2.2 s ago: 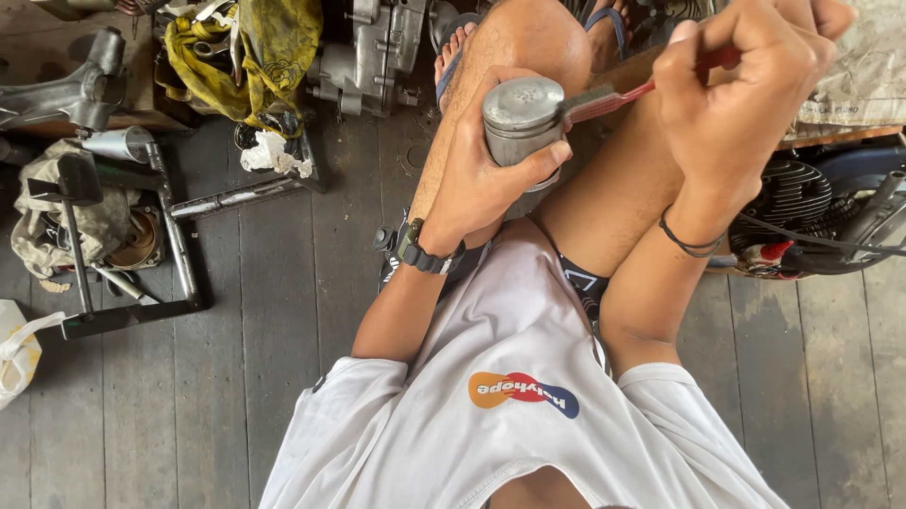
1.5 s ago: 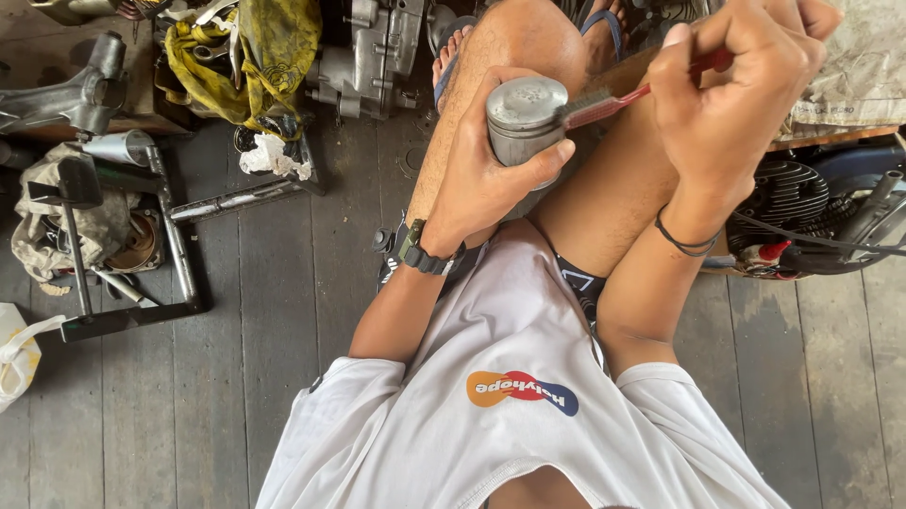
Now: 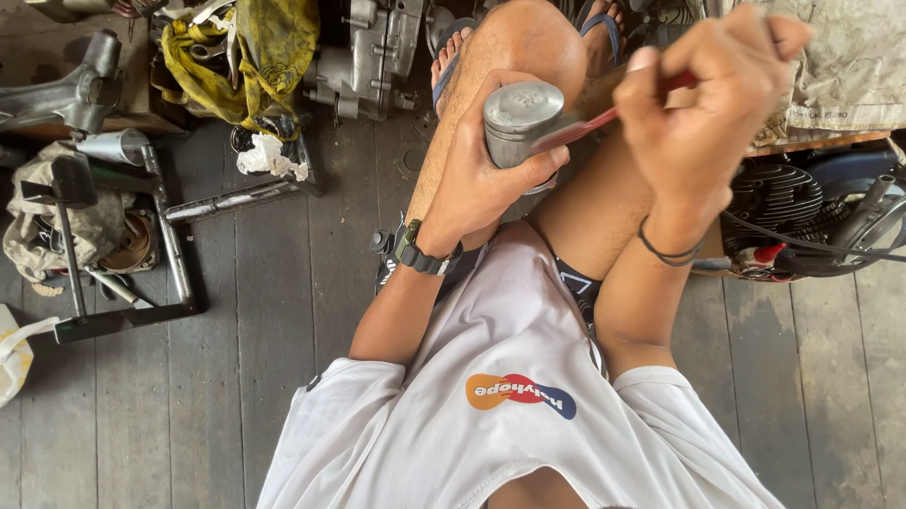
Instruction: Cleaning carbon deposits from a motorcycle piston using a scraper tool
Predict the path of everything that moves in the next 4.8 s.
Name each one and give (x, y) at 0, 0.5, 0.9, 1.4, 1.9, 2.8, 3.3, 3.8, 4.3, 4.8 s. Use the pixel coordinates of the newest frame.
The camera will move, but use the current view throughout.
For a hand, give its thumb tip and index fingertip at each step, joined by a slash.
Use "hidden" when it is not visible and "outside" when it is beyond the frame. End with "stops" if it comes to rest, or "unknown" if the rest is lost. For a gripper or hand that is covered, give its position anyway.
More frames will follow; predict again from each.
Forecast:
red toothbrush: (620, 110) (634, 104) (645, 102) (619, 119) (638, 106) (610, 118) (640, 110) (605, 130) (620, 123) (646, 114)
right hand: (641, 52)/(672, 92) (650, 49)/(682, 86) (658, 50)/(692, 89) (636, 60)/(668, 101) (653, 52)/(682, 91) (633, 60)/(668, 98) (656, 56)/(690, 98) (629, 72)/(669, 116) (641, 69)/(684, 115) (663, 66)/(699, 108)

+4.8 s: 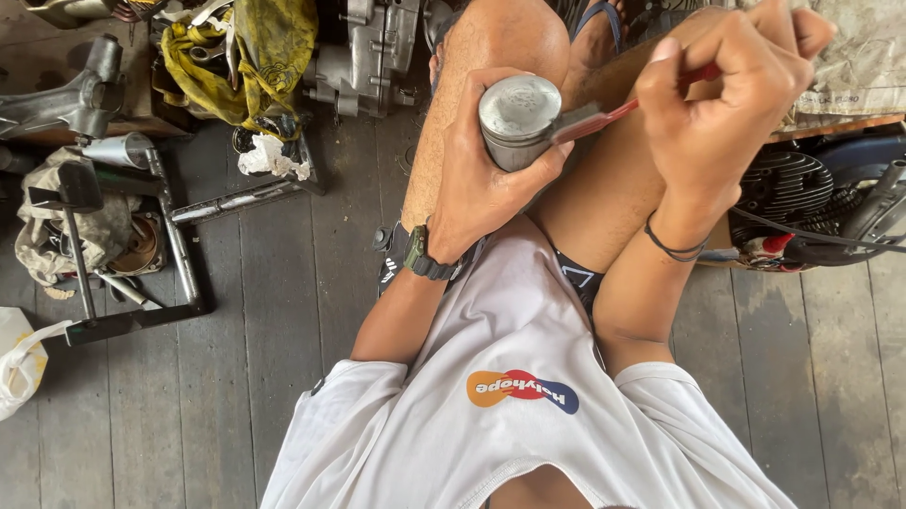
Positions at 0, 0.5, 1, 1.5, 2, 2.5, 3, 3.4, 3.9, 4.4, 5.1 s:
red toothbrush: (638, 102) (602, 120) (618, 95) (639, 76) (582, 105) (594, 99) (635, 81) (633, 86) (600, 103) (614, 92) (597, 100)
right hand: (654, 51)/(692, 93) (626, 56)/(664, 102) (637, 34)/(671, 81) (654, 18)/(681, 66) (600, 39)/(636, 81) (609, 32)/(646, 84) (646, 27)/(671, 73) (650, 31)/(668, 76) (611, 44)/(643, 83) (620, 36)/(652, 79) (605, 39)/(640, 86)

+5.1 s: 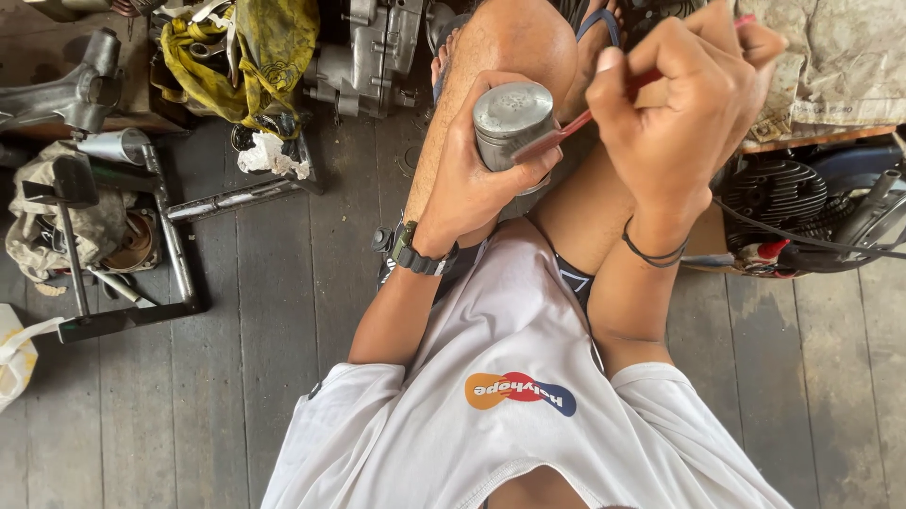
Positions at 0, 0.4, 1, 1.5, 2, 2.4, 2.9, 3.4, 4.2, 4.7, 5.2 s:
red toothbrush: (603, 106) (593, 109) (642, 91) (615, 113) (631, 101) (633, 98) (616, 107) (611, 109) (633, 96) (622, 108) (629, 103)
right hand: (613, 46)/(646, 93) (600, 49)/(638, 93) (649, 43)/(671, 86) (630, 54)/(657, 100) (641, 47)/(668, 93) (646, 45)/(665, 90) (630, 51)/(653, 92) (622, 52)/(651, 96) (645, 41)/(668, 87) (629, 53)/(657, 95) (640, 45)/(663, 92)

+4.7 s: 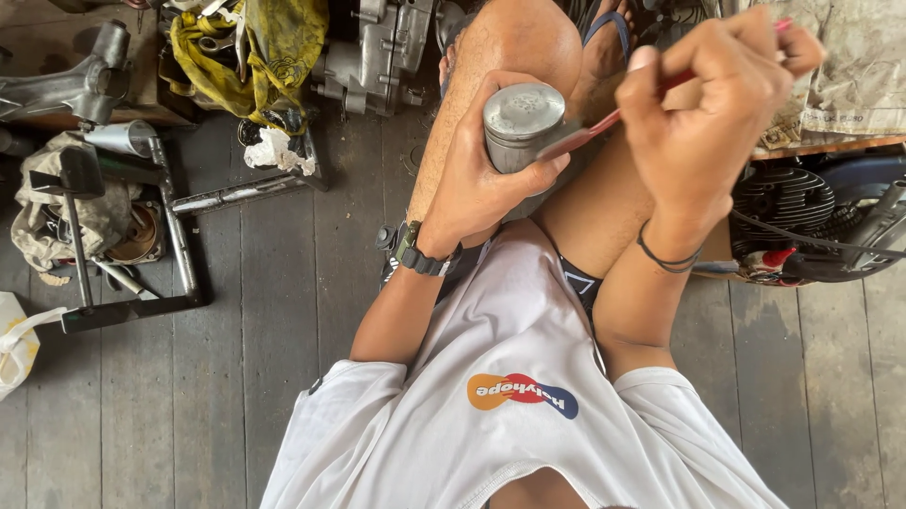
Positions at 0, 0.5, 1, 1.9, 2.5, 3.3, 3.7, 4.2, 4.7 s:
silver metal piston: (524, 131) (523, 133) (523, 133) (513, 141) (515, 147) (498, 136) (509, 139) (512, 137) (517, 131)
red toothbrush: (631, 107) (639, 102) (650, 97) (635, 108) (630, 118) (592, 123) (584, 136) (619, 117) (601, 125)
left hand: (560, 166)/(546, 98) (562, 167)/(547, 102) (560, 166)/(546, 104) (550, 175)/(536, 111) (551, 180)/(537, 119) (539, 169)/(521, 106) (551, 173)/(534, 110) (548, 170)/(535, 111) (554, 167)/(537, 101)
right hand: (639, 51)/(668, 94) (651, 43)/(674, 91) (660, 45)/(681, 89) (641, 52)/(666, 100) (639, 64)/(672, 103) (600, 66)/(636, 94) (607, 61)/(637, 108) (639, 55)/(667, 105) (621, 56)/(647, 104)

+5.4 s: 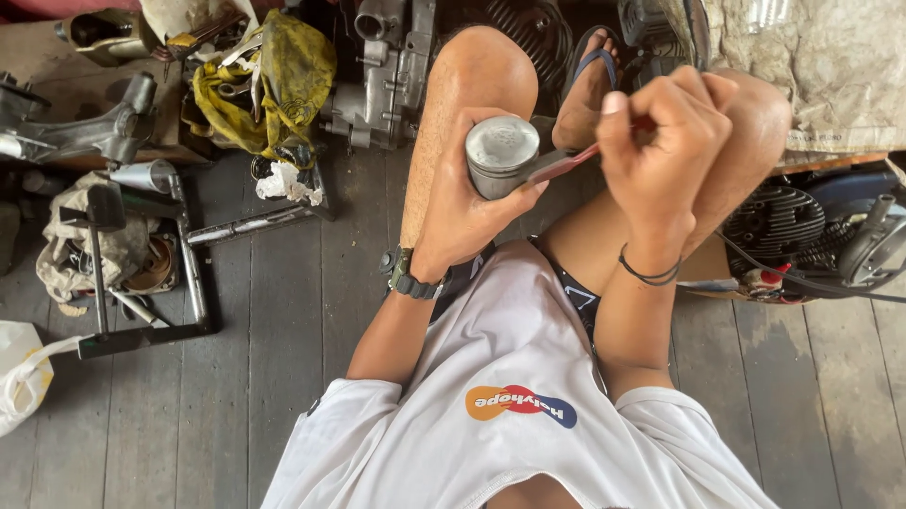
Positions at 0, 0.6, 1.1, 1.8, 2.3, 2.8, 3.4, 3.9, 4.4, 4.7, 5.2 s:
silver metal piston: (501, 157) (490, 156) (509, 174) (510, 182) (507, 182) (498, 173) (502, 166) (506, 170) (501, 166) (503, 173) (497, 175)
red toothbrush: (599, 147) (561, 173) (561, 204) (566, 202) (561, 202) (551, 212) (548, 215) (541, 218) (544, 215) (562, 210) (571, 177)
left hand: (542, 187)/(516, 129) (494, 160)/(493, 112) (544, 201)/(516, 127) (534, 205)/(516, 137) (486, 183)/(516, 136) (450, 158)/(495, 133) (409, 166)/(492, 124) (436, 168)/(498, 125) (464, 163)/(488, 122) (480, 166)/(494, 128) (453, 149)/(492, 125)
right hand: (608, 91)/(627, 139) (572, 187)/(555, 156) (559, 216)/(555, 182) (556, 227)/(553, 191) (558, 223)/(554, 190) (555, 228)/(551, 202) (550, 227)/(547, 201) (550, 230)/(546, 203) (551, 230)/(546, 202) (557, 223)/(558, 194) (573, 179)/(568, 173)

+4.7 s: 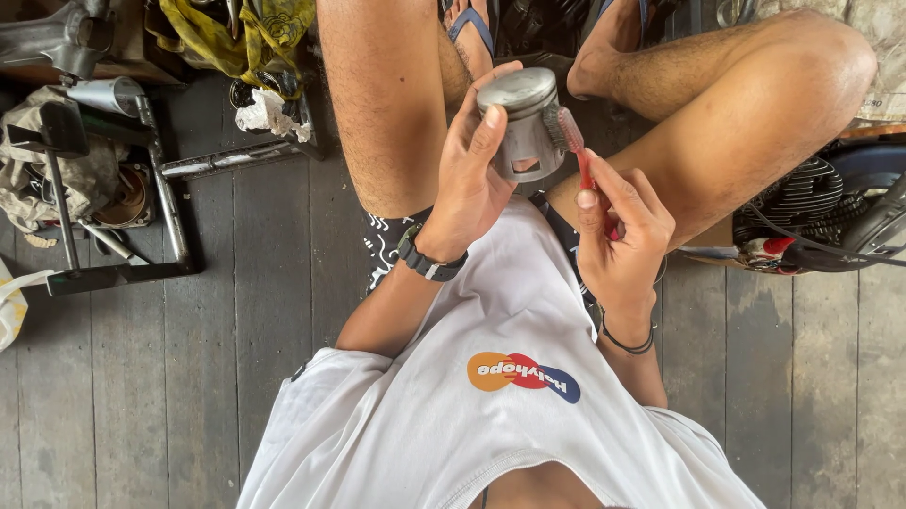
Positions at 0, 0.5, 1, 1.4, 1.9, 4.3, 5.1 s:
silver metal piston: (524, 124) (516, 126) (517, 129) (517, 124) (564, 18) (612, 35) outside
red toothbrush: (587, 173) (603, 134) (602, 93) (581, 112) (650, 29) hidden outside
left hand: (499, 113)/(518, 69) (468, 91)/(515, 64) (485, 99)/(517, 60) (475, 81)/(523, 59) outside (627, 3)/(645, 5) outside
right hand: (580, 187)/(584, 153) (606, 136)/(600, 129) (619, 39)/(647, 81) (589, 44)/(608, 89) outside unknown

